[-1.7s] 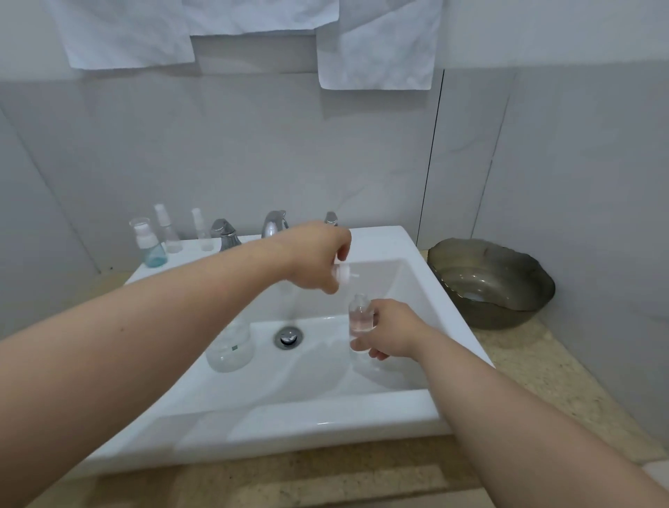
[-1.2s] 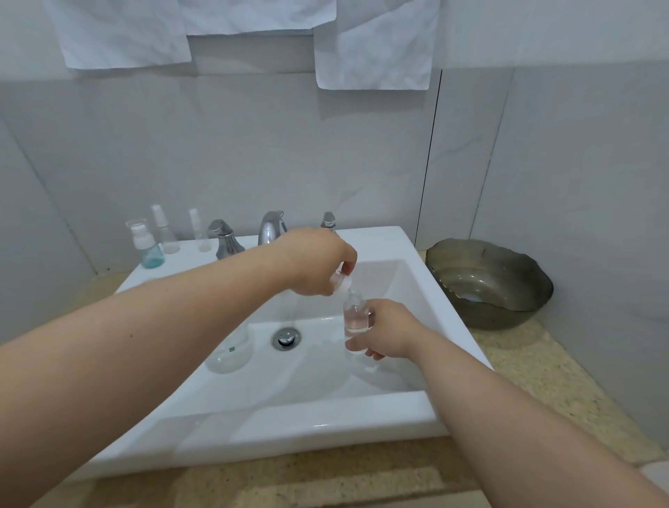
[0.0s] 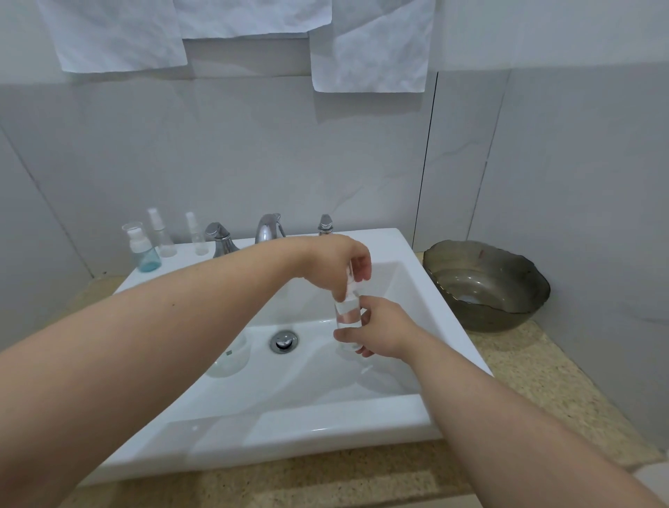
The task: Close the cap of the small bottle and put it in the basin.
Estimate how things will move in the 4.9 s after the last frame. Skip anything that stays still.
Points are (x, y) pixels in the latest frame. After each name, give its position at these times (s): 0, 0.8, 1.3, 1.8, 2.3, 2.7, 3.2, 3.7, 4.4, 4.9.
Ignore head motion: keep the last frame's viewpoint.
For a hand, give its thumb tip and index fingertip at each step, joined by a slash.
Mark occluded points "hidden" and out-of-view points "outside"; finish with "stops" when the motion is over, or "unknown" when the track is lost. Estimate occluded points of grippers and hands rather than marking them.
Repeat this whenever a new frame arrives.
small clear bottle: (348, 319) (348, 316) (347, 317) (346, 318) (356, 300) (358, 302) (362, 301) (478, 241) (503, 288) (502, 288)
white pump cap of clear bottle: (349, 277) hidden hidden (346, 278) (341, 284) (346, 274) (358, 261) (497, 209) (514, 248) (515, 252)
left hand: (345, 294)/(362, 277) (361, 279)/(361, 271) (374, 278)/(359, 265) (347, 292)/(353, 283) (355, 280)/(346, 280) (355, 285)/(355, 275) (368, 255)/(346, 257) (383, 277)/(380, 303) (389, 298)/(385, 318) (385, 298)/(381, 319)
right hand: (337, 333)/(344, 316) (337, 326)/(346, 313) (337, 330)/(343, 314) (334, 331)/(343, 320) (341, 312)/(359, 306) (343, 320)/(351, 312) (345, 296)/(363, 281) (470, 233)/(482, 228) (505, 263)/(531, 246) (502, 253)/(528, 227)

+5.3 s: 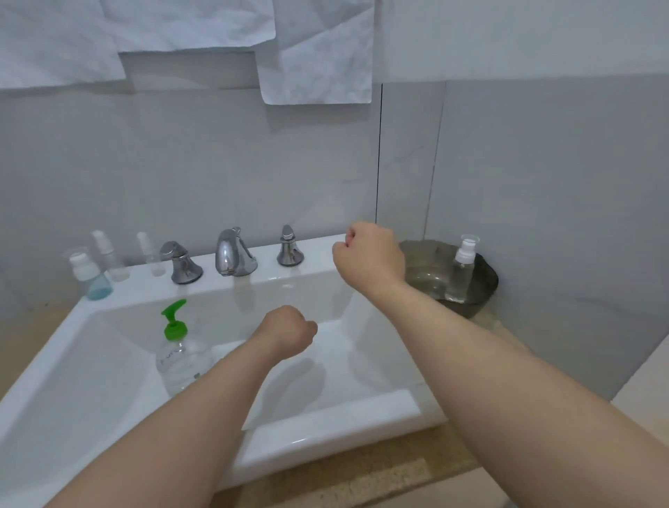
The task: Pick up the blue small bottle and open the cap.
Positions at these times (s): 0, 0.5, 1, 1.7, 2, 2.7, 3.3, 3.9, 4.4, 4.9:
small blue bottle: (95, 287) (95, 287) (87, 283) (138, 322) (248, 343) (262, 349) (258, 356) (267, 331) (264, 325) (262, 323)
white pump cap of blue bottle: (83, 265) (83, 265) (74, 264) (137, 292) (265, 334) (273, 345) (283, 343) (330, 252) (325, 248) (321, 252)
left hand: (303, 328)/(302, 338) (148, 322)/(146, 342) (92, 273)/(54, 279) (153, 312)/(129, 323) (255, 356)/(239, 344) (278, 377)/(255, 356) (277, 377)/(243, 360) (282, 337)/(254, 332) (274, 324)/(253, 325) (263, 326)/(252, 315)
right hand: (351, 244)/(353, 251) (254, 333)/(254, 332) (227, 331)/(221, 326) (228, 314)/(230, 319) (273, 285)/(264, 336) (258, 337)/(261, 318) (273, 322)/(281, 331) (322, 251)/(340, 235) (316, 249)/(340, 228) (290, 321)/(281, 328)

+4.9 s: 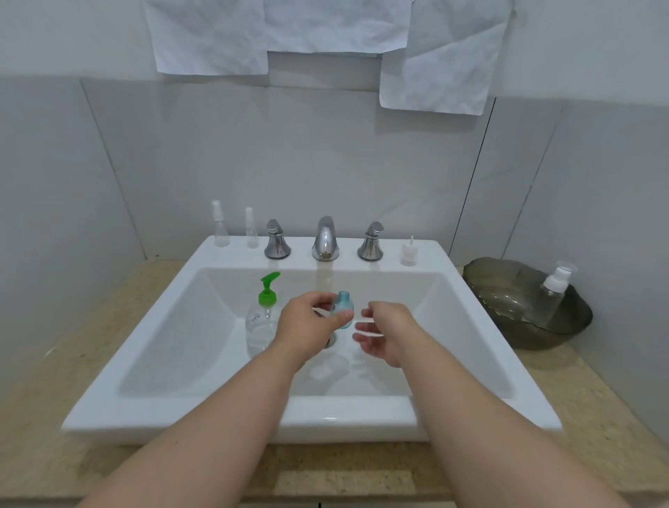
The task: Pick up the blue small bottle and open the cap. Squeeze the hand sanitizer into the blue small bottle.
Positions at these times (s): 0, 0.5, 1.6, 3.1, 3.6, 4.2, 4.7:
small blue bottle: (343, 308) (337, 308) (338, 317) (321, 329) (329, 336) stops
hand sanitizer bottle with green pump: (263, 327) (263, 327) (279, 349) (272, 349) (280, 348) stops
left hand: (349, 310)/(339, 298) (344, 309)/(333, 304) (298, 267)/(298, 307) (312, 281)/(298, 333) (323, 297)/(301, 338) (316, 303)/(302, 336) (327, 290)/(303, 336)
right hand: (371, 311)/(361, 316) (331, 325)/(342, 309) (330, 331)/(338, 310) (317, 337)/(319, 320) (334, 361)/(328, 339) (327, 359)/(325, 340) (323, 358)/(327, 339)

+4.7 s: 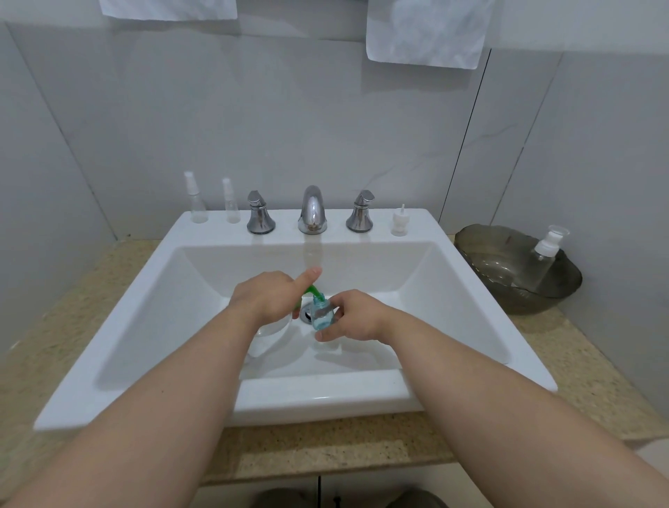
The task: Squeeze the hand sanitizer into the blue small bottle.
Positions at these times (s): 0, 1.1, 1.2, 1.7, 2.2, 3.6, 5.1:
left hand: (316, 265)/(293, 313) (309, 279)/(294, 313) (309, 275)/(294, 312) (310, 268)/(289, 307) (311, 270)/(289, 310) (316, 277)/(290, 307) (306, 283)/(287, 308)

